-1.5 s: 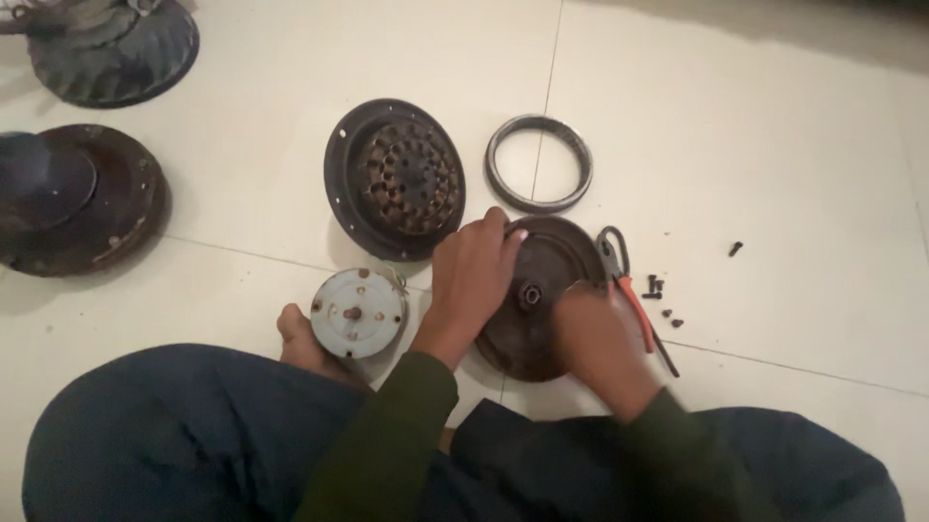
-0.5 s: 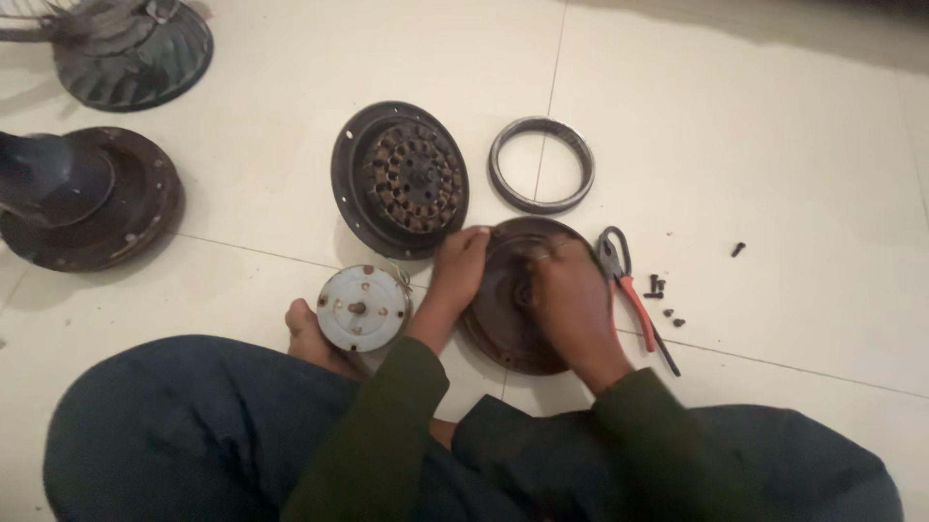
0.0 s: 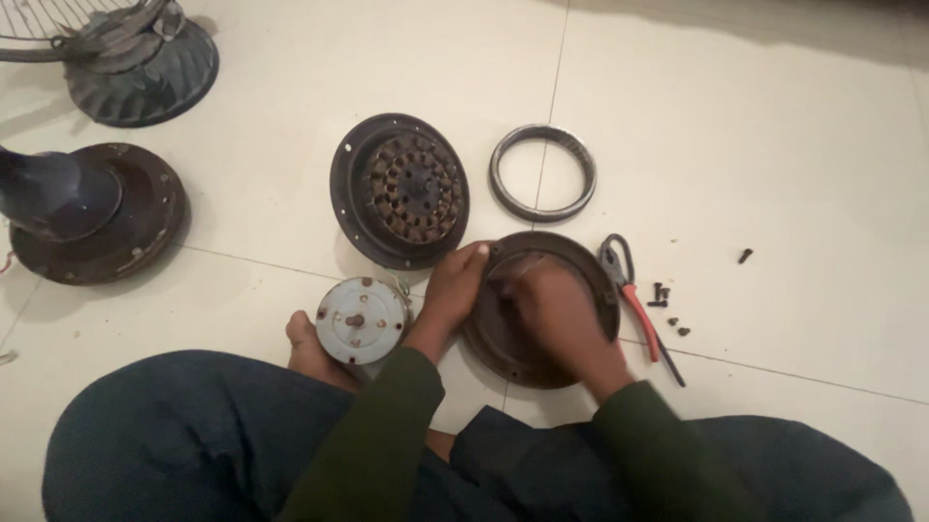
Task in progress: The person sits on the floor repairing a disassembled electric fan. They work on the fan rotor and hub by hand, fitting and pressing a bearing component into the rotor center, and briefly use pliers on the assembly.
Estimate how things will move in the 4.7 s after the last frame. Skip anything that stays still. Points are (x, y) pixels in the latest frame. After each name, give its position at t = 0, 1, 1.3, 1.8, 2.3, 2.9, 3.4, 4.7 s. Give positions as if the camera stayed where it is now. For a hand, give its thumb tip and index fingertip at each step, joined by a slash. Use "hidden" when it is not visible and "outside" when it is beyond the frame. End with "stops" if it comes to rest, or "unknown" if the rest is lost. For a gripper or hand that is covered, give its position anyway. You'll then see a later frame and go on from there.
small brown sandpaper piece: (504, 290) (511, 325) (488, 339) (532, 272) (518, 294) (555, 296) hidden (579, 263)
right hand: (519, 290)/(506, 281) (505, 331)/(492, 323) (509, 335)/(503, 331) (537, 294)/(527, 293) (528, 304)/(515, 297) (570, 307)/(566, 305) (565, 312)/(565, 308) (566, 273)/(565, 270)

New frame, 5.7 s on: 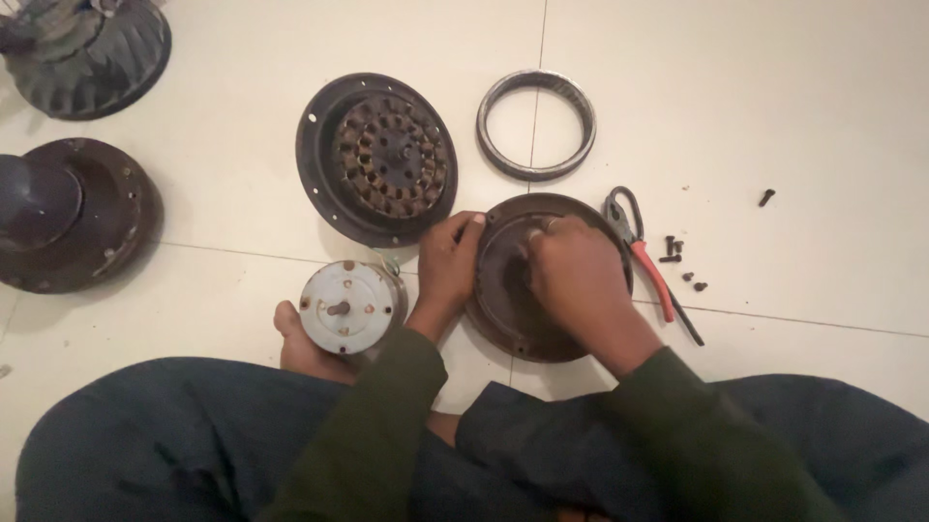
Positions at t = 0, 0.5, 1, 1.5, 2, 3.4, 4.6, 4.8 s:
small brown sandpaper piece: (528, 244) (543, 236) (516, 265) (486, 283) hidden (548, 224) (567, 238) (563, 237)
left hand: (480, 219)/(483, 221) (480, 219)/(483, 223) (479, 217)/(483, 221) (479, 217)/(484, 220) (477, 214)/(482, 219) (550, 220)/(540, 214) (570, 234)/(559, 230) (567, 234)/(556, 230)
right hand: (521, 267)/(526, 264) (539, 267)/(536, 263) (529, 266)/(532, 260) (517, 284)/(516, 277) (553, 321)/(557, 322) (677, 265)/(701, 238) (693, 219)/(749, 200) (711, 192)/(762, 164)

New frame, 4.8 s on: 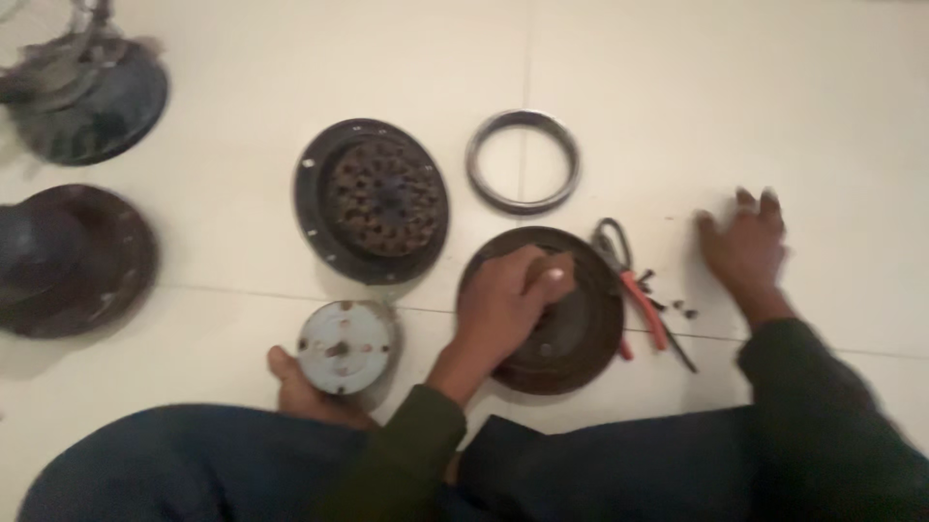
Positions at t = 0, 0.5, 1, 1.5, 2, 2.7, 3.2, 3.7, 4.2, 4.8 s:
dark round fan motor cover with bearing: (540, 309) (540, 309) (540, 309) (537, 311) (537, 311) (539, 325) (539, 331) (544, 340) (543, 340) (543, 332)
small brown sandpaper piece: (553, 274) (549, 270) (589, 262) (559, 267) (539, 258) (527, 298) (484, 332) (516, 327) (473, 355) (540, 321)
left hand: (557, 272)/(546, 267) (554, 270)/(545, 261) (515, 261)/(499, 240) (486, 257)/(482, 261) (475, 256)/(480, 255) (487, 259)/(490, 254) (491, 265)/(491, 260) stops
right hand: (694, 223)/(741, 196) (664, 234)/(663, 228) (556, 268)/(564, 256) (551, 287)/(532, 271) (528, 305)/(509, 293) (522, 320)/(503, 323) (518, 345)/(489, 336) (513, 346)/(489, 338) (502, 354)/(479, 349) (559, 341)/(549, 324)

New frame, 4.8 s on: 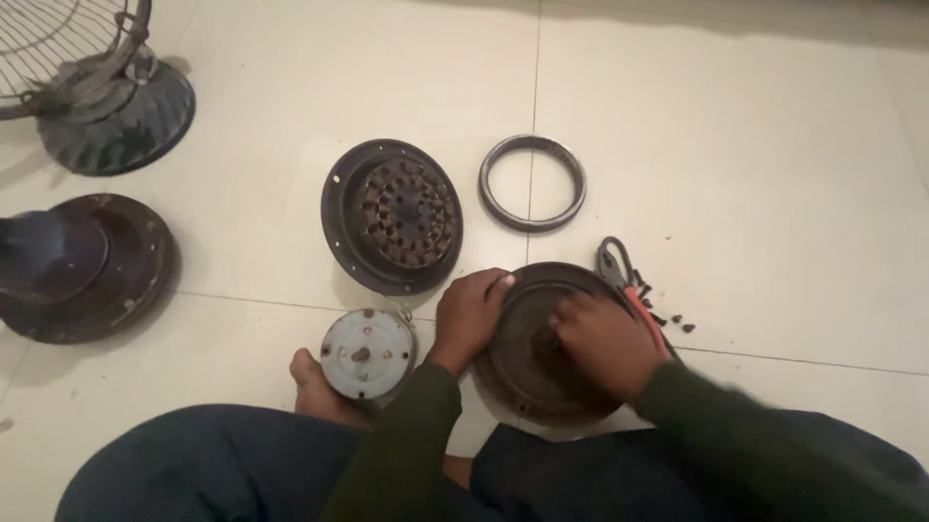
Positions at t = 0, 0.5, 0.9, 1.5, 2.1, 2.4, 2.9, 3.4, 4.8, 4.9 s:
dark round fan motor cover with bearing: (556, 341) (557, 345) (559, 349) (564, 352) (558, 356) (552, 356) (548, 356) (552, 360) (563, 362) (569, 362)
small brown sandpaper piece: (552, 331) (602, 305) (585, 359) (520, 366) (526, 397) (551, 282) (527, 284) (536, 283) (604, 298) (587, 286)
left hand: (512, 278)/(510, 278) (515, 280)/(513, 283) (520, 282)/(515, 282) (517, 282)/(514, 283) (518, 287)/(515, 288) (519, 286)/(517, 282) (513, 284)/(515, 281) (517, 286)/(518, 283) (498, 316)/(494, 314) (501, 313)/(495, 308)
right hand: (571, 349)/(561, 334) (580, 353)/(587, 331) (580, 383)/(574, 369) (535, 377)/(546, 369) (527, 382)/(520, 368) (572, 295)/(561, 287) (563, 303)/(549, 286) (572, 296)/(551, 283) (614, 307)/(605, 299) (603, 290)/(587, 280)

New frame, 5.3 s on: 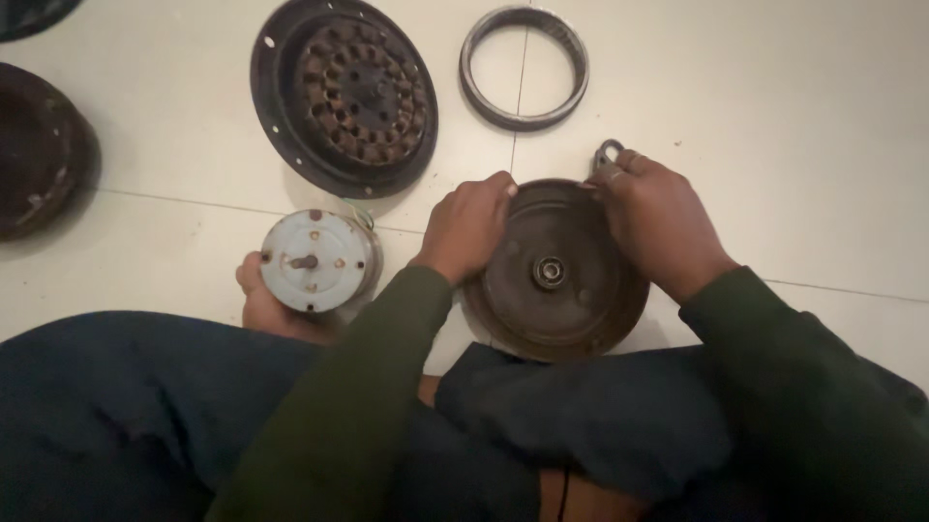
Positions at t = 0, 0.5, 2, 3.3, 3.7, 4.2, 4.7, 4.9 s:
dark round fan motor cover with bearing: (555, 270) (555, 265) (564, 260) (558, 231) stops
small brown sandpaper piece: (597, 186) (626, 211) (617, 197) (629, 177) (635, 198) (595, 159) (626, 192) (599, 182)
left hand: (512, 193)/(512, 192) (495, 202)/(488, 180) (493, 226)/(489, 222) (491, 178)/(487, 183) (479, 191)/(479, 190) (485, 187)/(486, 178) stops
right hand: (612, 186)/(596, 178) (632, 234)/(622, 215) (627, 213)/(612, 191) (629, 183)/(626, 179) (633, 205)/(635, 202) (594, 165)/(594, 168) (624, 200)/(623, 194) (598, 187)/(588, 175)

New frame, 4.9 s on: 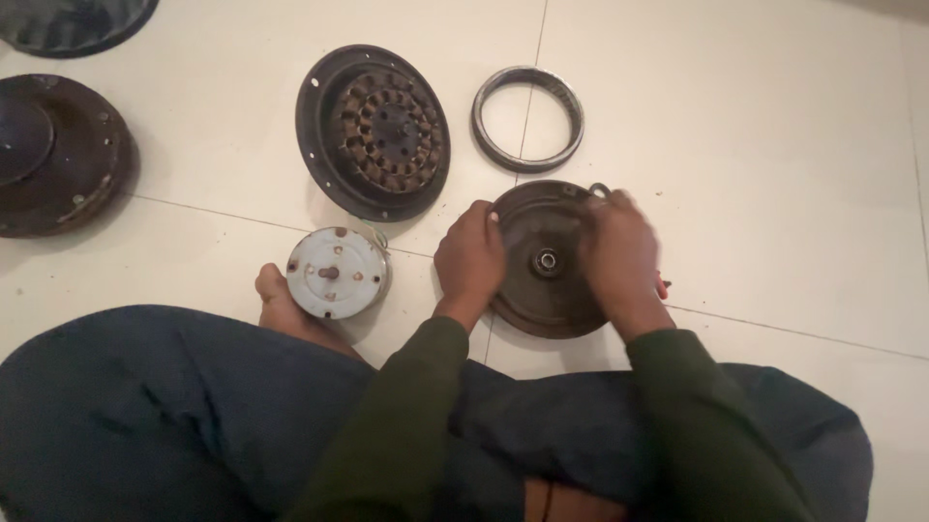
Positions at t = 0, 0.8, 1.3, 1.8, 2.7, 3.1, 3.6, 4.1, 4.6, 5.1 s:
small brown sandpaper piece: (589, 222) (512, 239) (536, 219) (508, 231) (544, 221) (572, 211) (505, 261) (564, 209) (516, 238) (500, 221)
left hand: (493, 214)/(492, 213) (477, 202)/(497, 206) (466, 204)/(489, 209) (468, 206)/(486, 214) (473, 207)/(487, 216) (478, 212)/(485, 213) (485, 204)/(486, 202) (487, 227)/(487, 231) (481, 207)/(481, 213) (477, 215)/(479, 225)
right hand: (589, 226)/(580, 215) (532, 240)/(535, 235) (521, 226)/(528, 212) (523, 236)/(520, 227) (536, 224)/(535, 209) (548, 227)/(541, 220) (515, 260)/(521, 251) (561, 208)/(553, 190) (533, 228)/(522, 220) (517, 226)/(518, 215)

